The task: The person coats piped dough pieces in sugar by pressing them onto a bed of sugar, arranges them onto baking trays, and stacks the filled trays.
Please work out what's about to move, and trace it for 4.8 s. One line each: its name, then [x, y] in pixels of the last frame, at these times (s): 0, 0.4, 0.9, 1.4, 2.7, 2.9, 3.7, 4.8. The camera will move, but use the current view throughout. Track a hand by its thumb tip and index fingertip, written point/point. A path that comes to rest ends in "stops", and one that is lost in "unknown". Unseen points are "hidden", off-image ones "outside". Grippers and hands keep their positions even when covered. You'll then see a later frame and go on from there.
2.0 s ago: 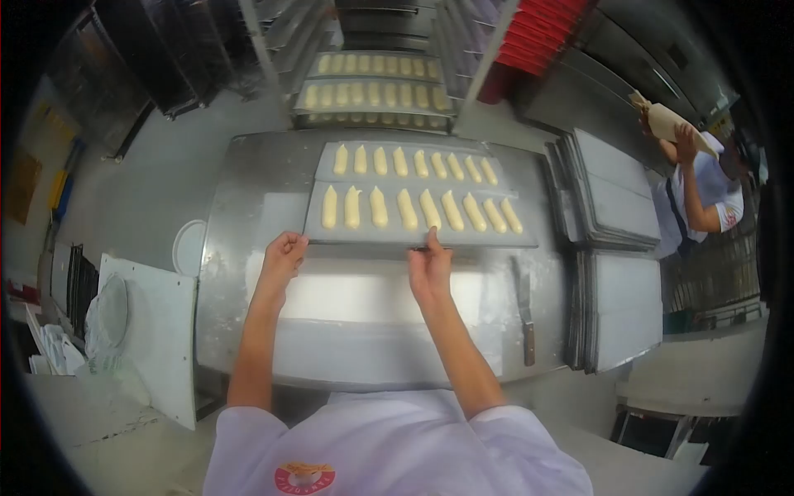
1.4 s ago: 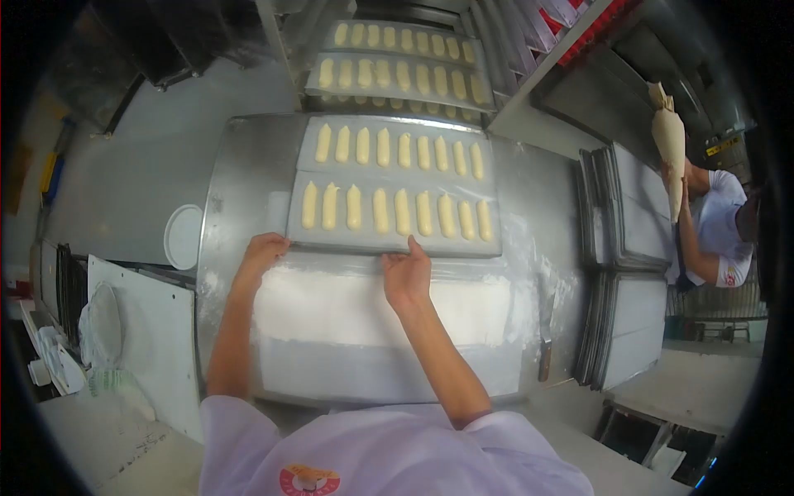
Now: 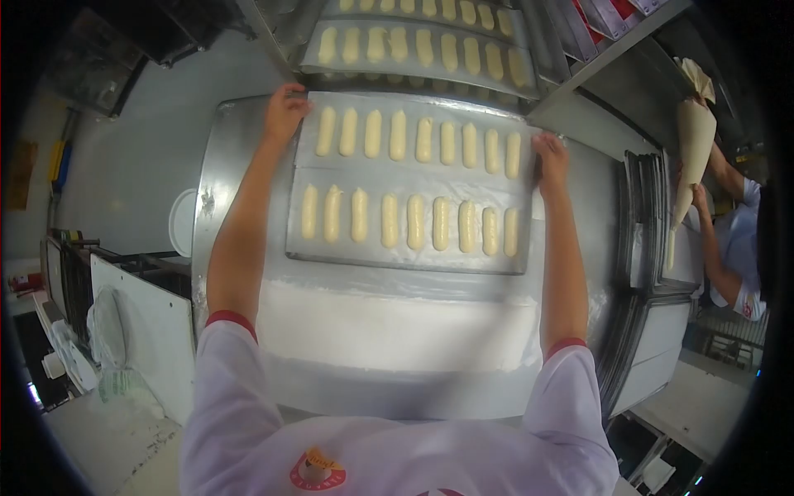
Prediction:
paper strip with piped dough: [419, 136] [413, 183] [383, 356] [388, 346] [389, 343] [390, 354] [388, 340] [414, 219]
left hand: [311, 107]/[303, 90] [262, 171]/[241, 145] [246, 341]/[234, 331] [267, 354]/[271, 358] [277, 338]/[271, 335] [265, 345]/[261, 342] [275, 335]/[272, 332] [232, 188]/[229, 179]
right hand: [534, 138]/[537, 136] [569, 205]/[572, 199] [551, 361]/[557, 361] [500, 371]/[507, 363] [510, 341]/[512, 342] [522, 356]/[524, 356] [511, 341]/[512, 343] [594, 236]/[598, 237]

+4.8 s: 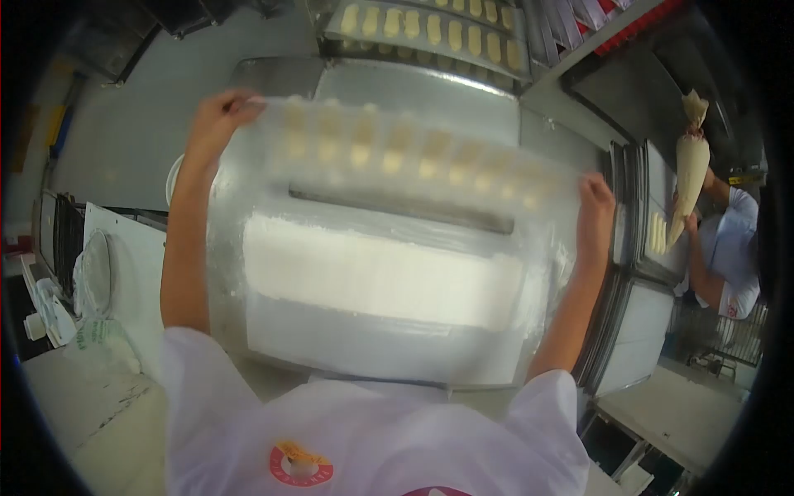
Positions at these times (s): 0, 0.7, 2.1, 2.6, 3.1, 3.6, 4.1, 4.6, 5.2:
paper strip with piped dough: [416, 151] [416, 101] stops
paper strip with piped dough: [403, 190] [406, 174] [373, 279] stops
left hand: [260, 106]/[257, 101] [309, 130]/[309, 119] [248, 290]/[246, 286] [260, 288]/[257, 288] [260, 267]/[257, 266] [254, 264]/[251, 263] [264, 262]/[261, 261] [265, 264]/[259, 262] [268, 252]/[261, 248]
right hand: [576, 184]/[579, 186] [518, 173]/[523, 166] [495, 328]/[500, 324] [487, 321]/[491, 314] [495, 301]/[500, 294] [500, 305]/[502, 299] [489, 296]/[490, 298] [490, 298]/[492, 297] [495, 283]/[499, 282]

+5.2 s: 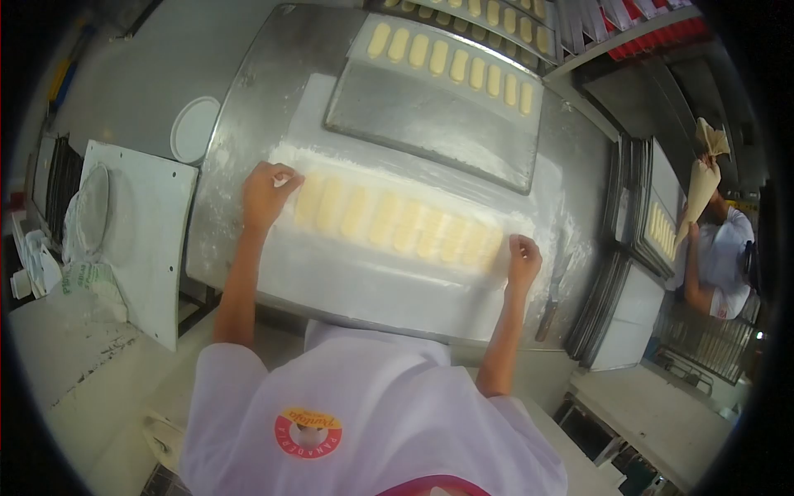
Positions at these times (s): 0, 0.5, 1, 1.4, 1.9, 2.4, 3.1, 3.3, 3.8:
metal baking tray: [439, 99] [439, 99] [439, 99] [439, 99] [444, 89] [465, 30] outside outside outside
paper strip with piped dough: [452, 62] [452, 62] [452, 62] [452, 62] [457, 55] [482, 1] outside outside outside
paper strip with piped dough: [399, 223] [397, 237] [451, 108] [426, 128] [436, 118] [454, 59] outside outside outside
left hand: [297, 180]/[289, 176] [278, 196]/[270, 194] [319, 64]/[311, 64] [325, 123]/[317, 114] [323, 99]/[326, 92] [328, 27]/[329, 25] outside outside [530, 248]/[544, 235]
right hand: [514, 238]/[517, 238] [524, 264]/[529, 267] [584, 177]/[590, 180] [528, 188]/[533, 179] [553, 192]/[550, 184] [593, 153]/[590, 145] [592, 234]/[601, 227] [570, 313]/[584, 311] [571, 346]/[579, 340]

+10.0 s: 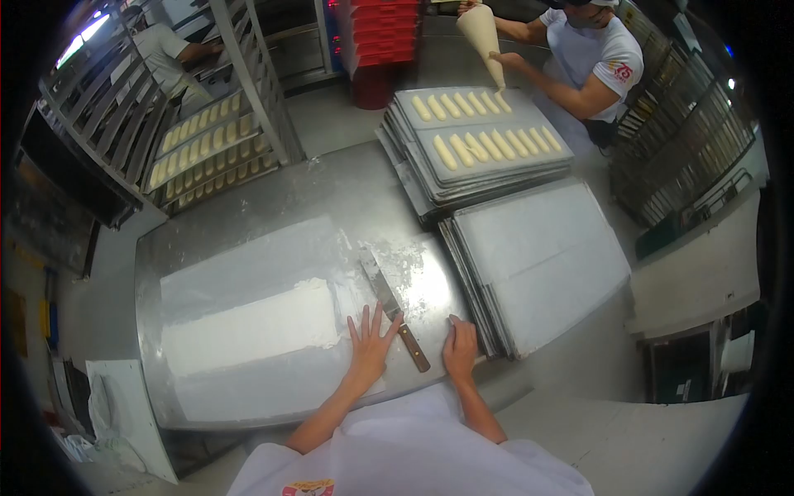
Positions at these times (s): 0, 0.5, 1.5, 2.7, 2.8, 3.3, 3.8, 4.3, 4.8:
left hand: [375, 353]/[403, 316] [376, 354]/[404, 318] [375, 355]/[399, 313] [392, 316]/[398, 282] [404, 283]/[411, 257] [425, 178]/[428, 163] [435, 160]/[427, 167] [442, 161]/[436, 165] [447, 157]/[439, 151]
right hand: [456, 329]/[454, 319] [455, 331]/[455, 318] [450, 330]/[450, 317] [577, 150]/[579, 154] [570, 151]/[574, 153] [576, 149]/[570, 155] [577, 150]/[575, 156] [576, 151]/[575, 157] [577, 159]/[579, 166]

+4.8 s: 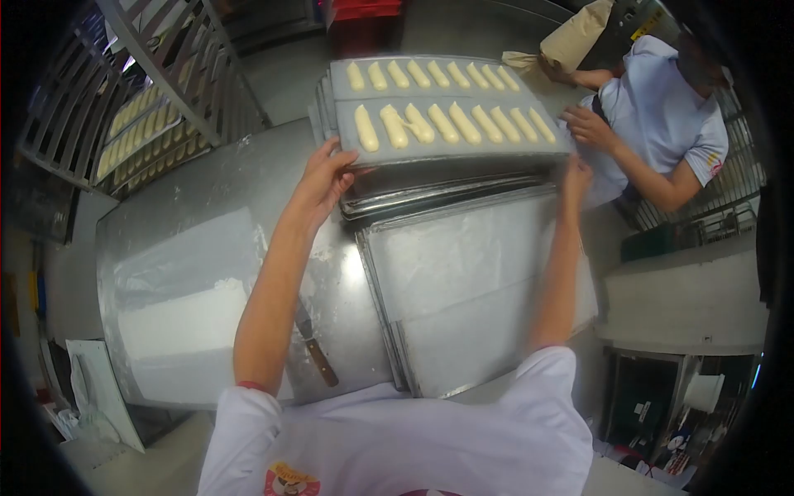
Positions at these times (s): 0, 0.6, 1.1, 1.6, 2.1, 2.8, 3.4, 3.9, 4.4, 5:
metal baking tray: [444, 103] [444, 96] [289, 114] [162, 252] [170, 237] stops
paper strip with piped dough: [433, 76] [432, 67] [311, 52] [164, 216] [170, 208] [197, 203] [198, 202] [191, 199] [167, 289] [175, 340]
left hand: [355, 153]/[354, 140] [359, 147]/[349, 126] [144, 245]/[154, 204] [111, 321]/[116, 302] [119, 281]/[124, 285] [129, 208]/[128, 207] [128, 210]/[125, 205] [119, 211]/[120, 209] [99, 302]/[99, 299] [129, 356]/[128, 356]
right hand: [571, 155]/[573, 163] [520, 170]/[523, 161] [576, 178]/[509, 148] [214, 241]/[223, 244] [206, 227]/[223, 234] [215, 169]/[213, 165] [219, 168]/[225, 160] [206, 173]/[209, 172] [185, 265]/[186, 265] [217, 356]/[219, 356]

